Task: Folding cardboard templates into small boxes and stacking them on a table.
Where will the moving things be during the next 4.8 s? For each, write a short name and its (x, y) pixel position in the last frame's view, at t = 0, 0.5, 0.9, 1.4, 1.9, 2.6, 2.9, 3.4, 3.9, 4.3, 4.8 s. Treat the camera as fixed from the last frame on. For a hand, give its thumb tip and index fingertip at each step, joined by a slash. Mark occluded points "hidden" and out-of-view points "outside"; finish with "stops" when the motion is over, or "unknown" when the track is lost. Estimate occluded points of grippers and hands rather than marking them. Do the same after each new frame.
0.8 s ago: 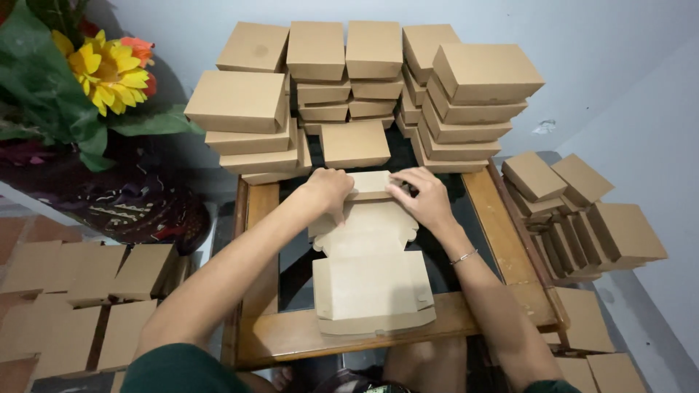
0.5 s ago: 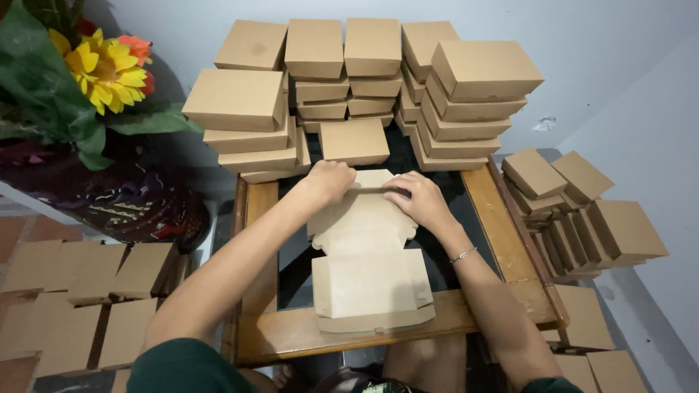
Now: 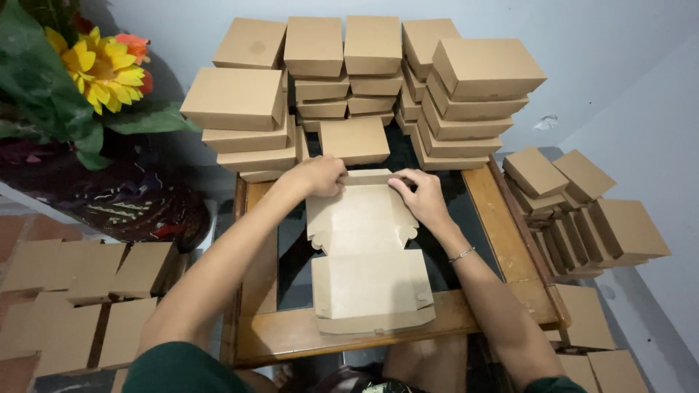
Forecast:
flat brown cardboard box template: (368, 248) (368, 242) (367, 242) (372, 232) (373, 219) (369, 215) (355, 196) (362, 224) (376, 209) (368, 211) (365, 204)
left hand: (343, 192)/(340, 186) (338, 184)/(330, 181) (345, 177)/(327, 185) (341, 179)/(339, 175) (348, 161)/(348, 143) (328, 145)/(317, 141) (319, 133)/(268, 120) (337, 157)/(335, 147) (342, 144)/(336, 132) (341, 153)/(332, 151) (330, 149)/(331, 149)
right hand: (389, 181)/(390, 176) (393, 181)/(396, 179) (400, 175)/(401, 174) (434, 158)/(415, 168) (431, 158)/(413, 170) (436, 209)/(418, 219) (429, 209)/(412, 221) (417, 153)/(402, 174) (411, 163)/(408, 172) (401, 186)/(393, 185) (415, 157)/(425, 143)

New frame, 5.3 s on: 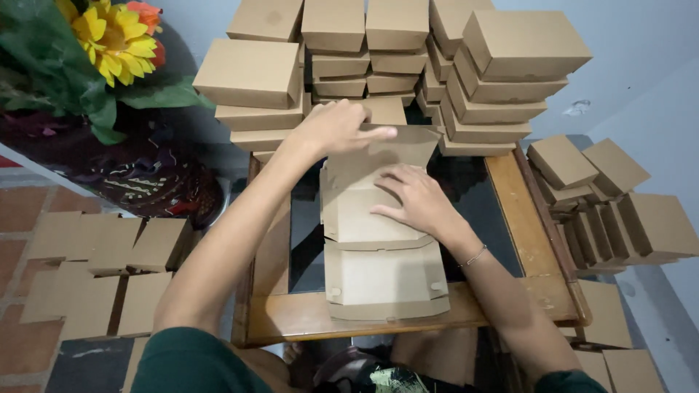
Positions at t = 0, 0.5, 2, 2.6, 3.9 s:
flat brown cardboard box template: (377, 189) (372, 188) (370, 198) (370, 208) (375, 197)
left hand: (397, 134)/(365, 134) (371, 144)/(364, 135) (372, 172)/(390, 166) (364, 197)/(404, 166) (368, 143)/(358, 151)
right hand: (369, 209)/(375, 184) (365, 217)/(370, 178) (362, 230)/(365, 189) (361, 225)/(372, 186) (415, 162)/(407, 158)

